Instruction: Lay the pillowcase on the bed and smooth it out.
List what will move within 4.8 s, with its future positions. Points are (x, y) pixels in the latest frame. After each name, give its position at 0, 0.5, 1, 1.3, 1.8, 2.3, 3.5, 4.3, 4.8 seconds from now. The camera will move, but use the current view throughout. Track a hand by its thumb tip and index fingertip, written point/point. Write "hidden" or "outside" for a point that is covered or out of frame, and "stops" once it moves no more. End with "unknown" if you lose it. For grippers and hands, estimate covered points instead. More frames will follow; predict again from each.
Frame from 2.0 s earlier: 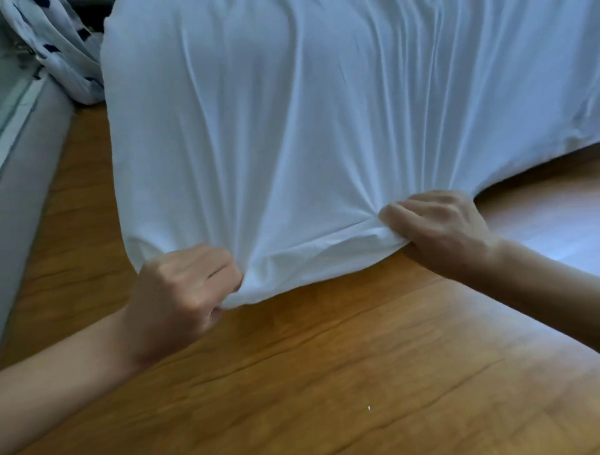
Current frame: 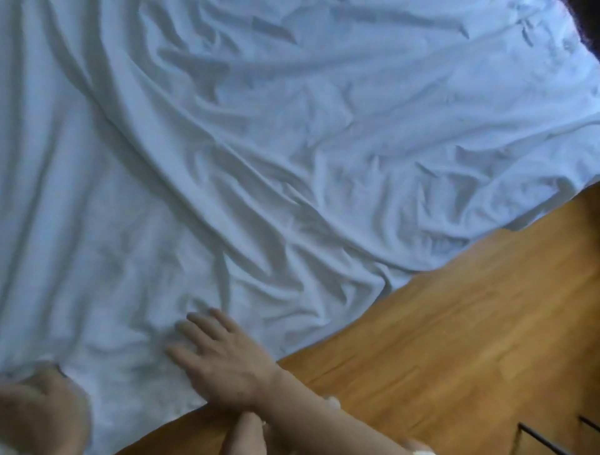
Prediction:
white bed sheet: hidden (415, 112) (475, 94) (489, 85) (567, 77) (594, 89) (591, 124) (589, 131) outside

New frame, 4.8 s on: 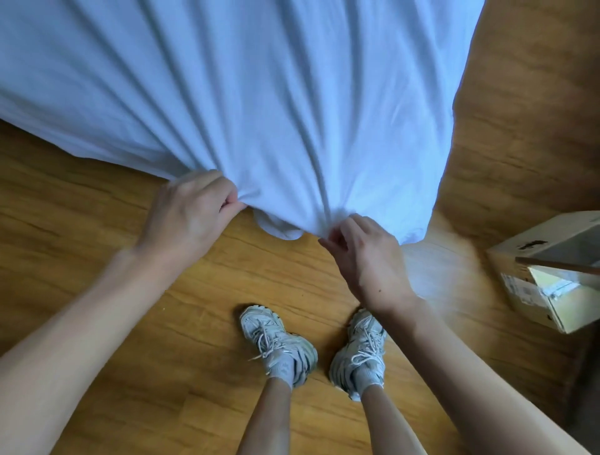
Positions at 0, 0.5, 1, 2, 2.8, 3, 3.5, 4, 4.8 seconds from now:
white bed sheet: (262, 99) (234, 97) (160, 32) outside outside outside outside outside outside
left hand: (241, 199)/(223, 204) (194, 152)/(199, 125) (182, 149)/(193, 100) outside outside outside outside outside outside
right hand: (322, 238)/(339, 245) (259, 136)/(262, 82) (202, 96)/(243, 61) outside outside outside outside outside outside

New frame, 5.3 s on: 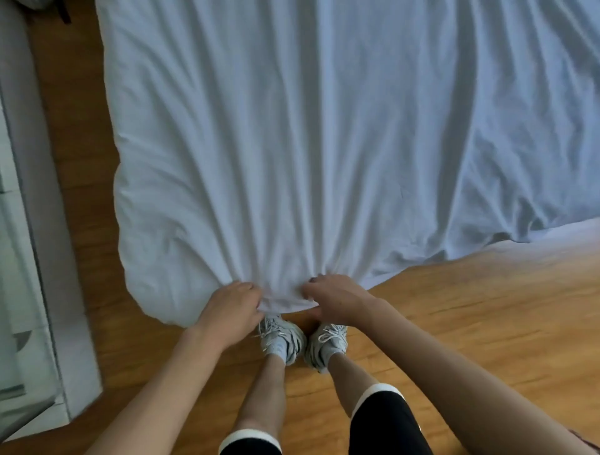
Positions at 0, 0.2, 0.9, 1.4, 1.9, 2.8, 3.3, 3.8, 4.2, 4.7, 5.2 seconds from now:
white bed sheet: (328, 131) (377, 75) (395, 29) (395, 29) (395, 29) (395, 29) (395, 29) (395, 29) outside outside outside
left hand: (265, 306)/(258, 302) (273, 308)/(270, 294) outside outside outside outside outside outside outside outside outside
right hand: (309, 307)/(308, 295) (304, 292)/(309, 279) outside/(48, 426) outside outside outside outside outside outside outside outside

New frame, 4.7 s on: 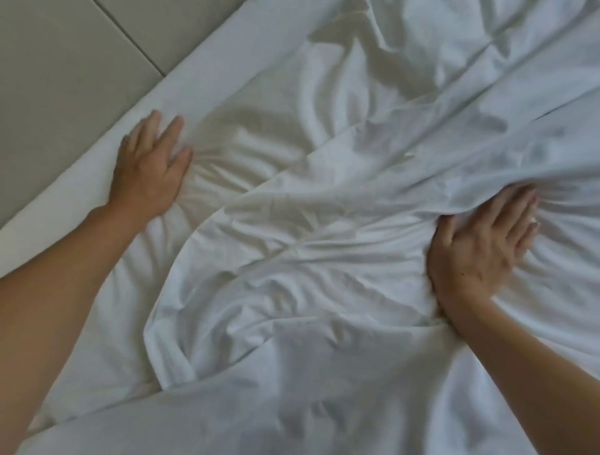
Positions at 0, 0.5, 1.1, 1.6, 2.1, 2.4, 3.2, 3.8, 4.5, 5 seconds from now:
white bed sheet: (375, 263) (410, 252) (386, 205) (437, 161) (491, 94) (552, 58) (531, 121) (529, 85) (522, 111) (547, 48)
left hand: (183, 144)/(175, 117) (182, 137)/(180, 105) (172, 126)/(181, 104) (171, 124)/(179, 102) (272, 41)/(270, 15) (283, 46)/(279, 8) (290, 43)/(284, 10) (292, 40)/(284, 12) (290, 39)/(283, 11) (291, 48)/(279, 14)
right hand: (456, 214)/(520, 188) (382, 147)/(439, 136) (307, 74)/(311, 77) (259, 79)/(275, 57) (283, 43)/(286, 53) (290, 25)/(292, 39) outside outside outside/(519, 10) outside

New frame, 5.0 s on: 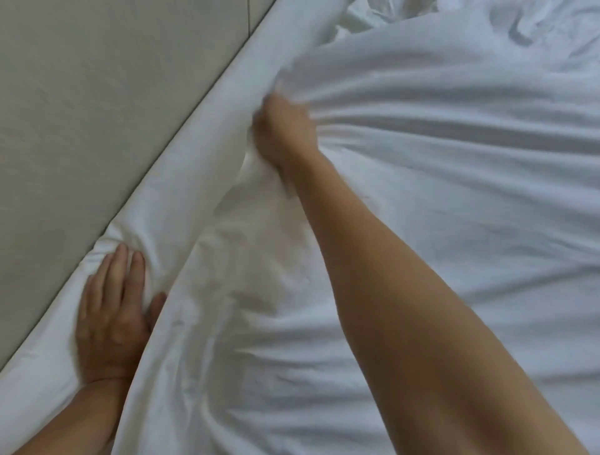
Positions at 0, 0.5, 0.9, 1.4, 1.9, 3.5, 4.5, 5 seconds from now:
white bed sheet: (403, 244) (372, 309) (366, 384) outside outside outside outside outside
left hand: (158, 288)/(130, 254) (157, 281)/(131, 250) (161, 285)/(126, 247) outside outside outside outside outside
right hand: (267, 112)/(260, 120) (239, 444)/(264, 386) outside/(253, 419) outside/(254, 430) outside outside outside outside

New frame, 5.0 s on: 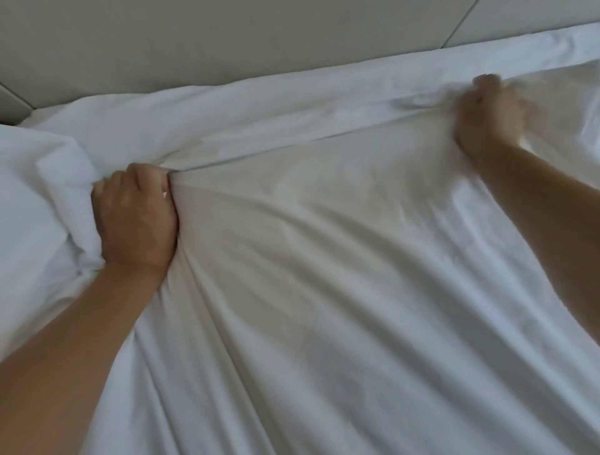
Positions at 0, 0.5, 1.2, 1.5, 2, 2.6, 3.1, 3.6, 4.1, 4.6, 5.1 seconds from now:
white bed sheet: (328, 281) (321, 307) (297, 404) (279, 438) (231, 416) outside outside outside outside outside hidden
left hand: (144, 169)/(142, 186) (164, 183)/(125, 154) outside outside outside outside outside outside (49, 360)/(27, 303) outside unknown
right hand: (476, 95)/(483, 86) (331, 199)/(349, 166) (144, 394)/(180, 319) (160, 398)/(203, 320) (121, 390)/(165, 344) outside outside outside outside outside unknown

